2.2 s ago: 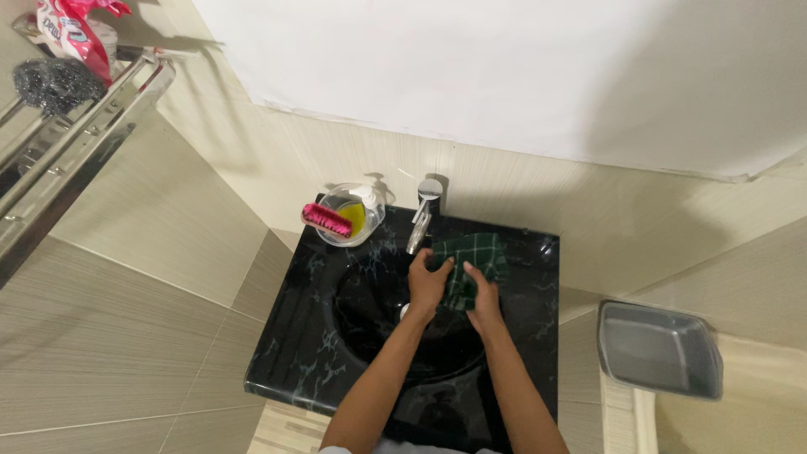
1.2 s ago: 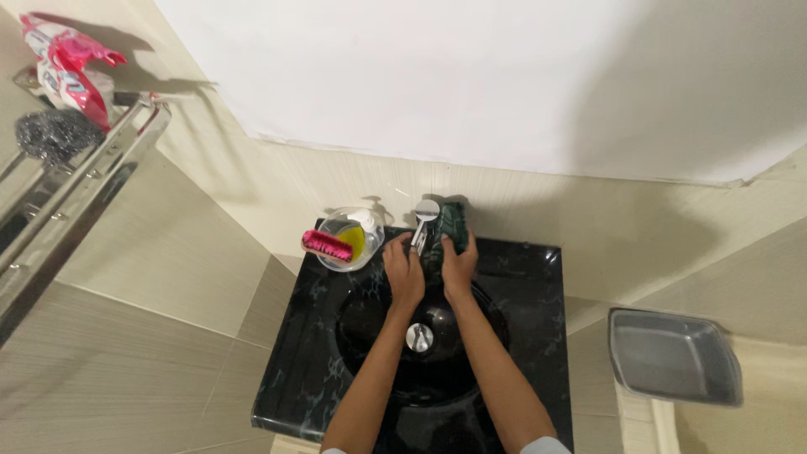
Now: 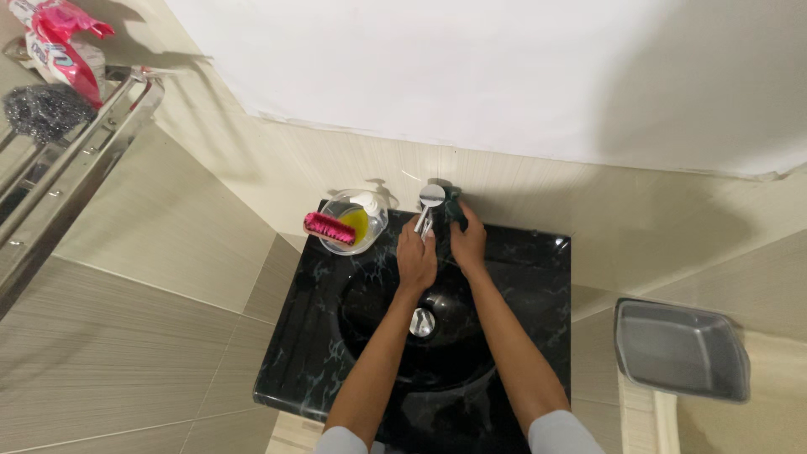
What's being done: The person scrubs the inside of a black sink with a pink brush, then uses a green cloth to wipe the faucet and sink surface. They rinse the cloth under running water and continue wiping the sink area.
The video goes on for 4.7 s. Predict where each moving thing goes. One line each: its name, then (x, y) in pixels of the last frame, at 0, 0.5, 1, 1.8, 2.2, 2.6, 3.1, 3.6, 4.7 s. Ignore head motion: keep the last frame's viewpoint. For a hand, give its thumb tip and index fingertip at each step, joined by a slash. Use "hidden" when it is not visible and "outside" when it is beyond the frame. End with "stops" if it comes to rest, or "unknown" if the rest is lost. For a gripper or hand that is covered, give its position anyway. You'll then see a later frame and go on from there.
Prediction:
green checkered cloth: (451, 209) (452, 221) (453, 205) (449, 218) (444, 222) (441, 222) (446, 230) (453, 214) (448, 224)
left hand: (431, 234)/(421, 218) (430, 233)/(421, 219) (430, 238)/(420, 222) (430, 238)/(421, 222) (421, 236)/(422, 224) (413, 227)/(423, 235) (413, 228)/(419, 227) (413, 234)/(419, 229) (410, 236)/(417, 231)
right hand: (454, 222)/(461, 203) (448, 234)/(462, 219) (454, 219)/(460, 202) (446, 230)/(454, 216) (438, 240)/(445, 225) (438, 243)/(441, 227) (447, 245)/(452, 230) (454, 227)/(461, 214) (447, 240)/(455, 228)

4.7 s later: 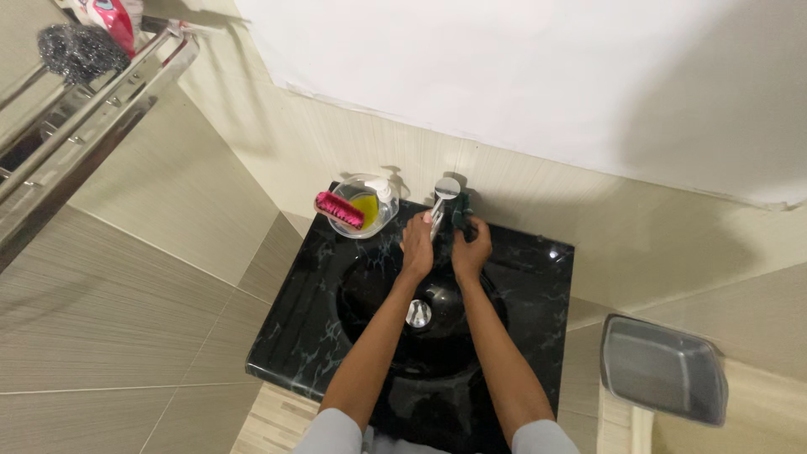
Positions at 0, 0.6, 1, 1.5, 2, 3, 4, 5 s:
green checkered cloth: (462, 212) (463, 206) (459, 210) (454, 215) (443, 220) (444, 217) (453, 222) (467, 210)
left hand: (424, 217)/(430, 215) (424, 222)/(431, 216) (418, 224)/(427, 217) (418, 227)/(427, 220) (417, 227)/(428, 221) (416, 224)/(427, 221) (413, 221)/(411, 213) (424, 228)/(422, 217)
right hand: (459, 227)/(468, 216) (461, 220)/(470, 208) (457, 223)/(465, 218) (451, 225)/(458, 218) (442, 230)/(452, 214) (441, 223)/(452, 210) (444, 231)/(455, 225) (456, 217)/(463, 217)

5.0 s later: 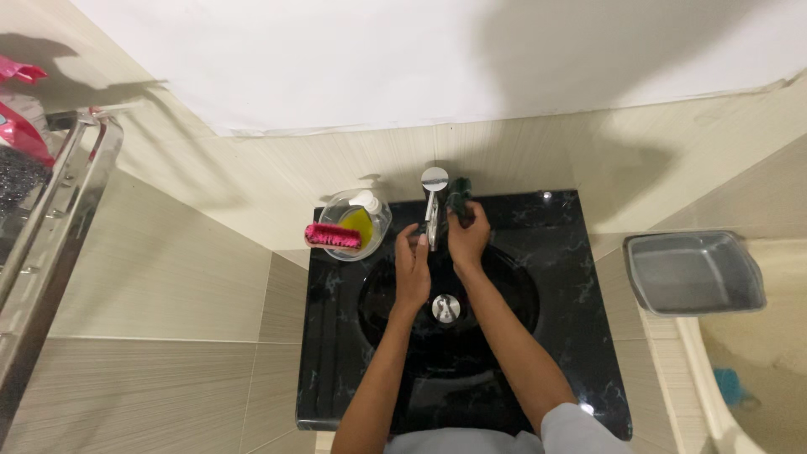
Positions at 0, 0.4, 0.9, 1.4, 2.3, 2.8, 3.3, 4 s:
green checkered cloth: (459, 199) (464, 200) (458, 199) (453, 180) (462, 204) (464, 190) (458, 204) (459, 210)
right hand: (450, 211)/(458, 208) (455, 210)/(461, 209) (457, 206)/(464, 189) (460, 191)/(466, 175) (459, 209)/(464, 200) (465, 199)/(467, 186) (455, 219)/(462, 208) (454, 223)/(461, 220)

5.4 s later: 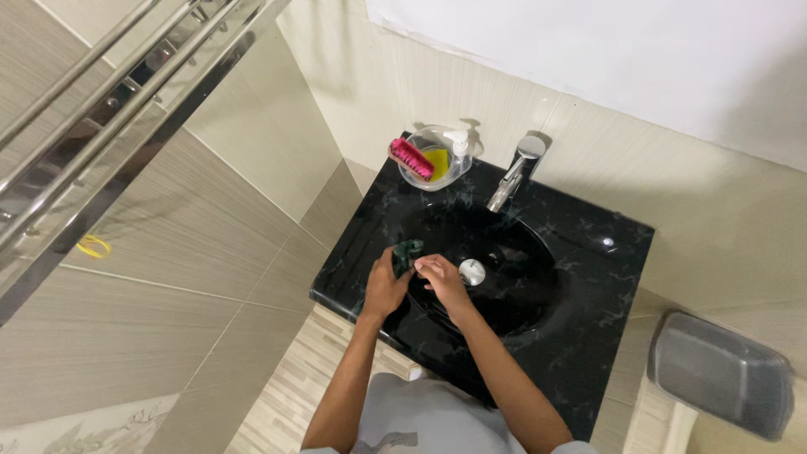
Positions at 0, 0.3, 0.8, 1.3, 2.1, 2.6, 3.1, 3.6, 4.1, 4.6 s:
green checkered cloth: (405, 256) (378, 249) (386, 222) (385, 207) (372, 198) (375, 209) (397, 210) (400, 201) (409, 197) (412, 198)
left hand: (412, 269)/(400, 245) (384, 259)/(369, 246) (394, 231)/(377, 202) (392, 221)/(384, 193) (377, 210)/(369, 186) (380, 218)/(378, 197) (392, 224)/(395, 199) (399, 213)/(403, 188) (405, 215)/(411, 190) (404, 213)/(409, 189)
right hand: (420, 265)/(417, 266) (413, 272)/(415, 271) (386, 271)/(401, 240) (389, 263)/(404, 235) (389, 262)/(405, 238) stops

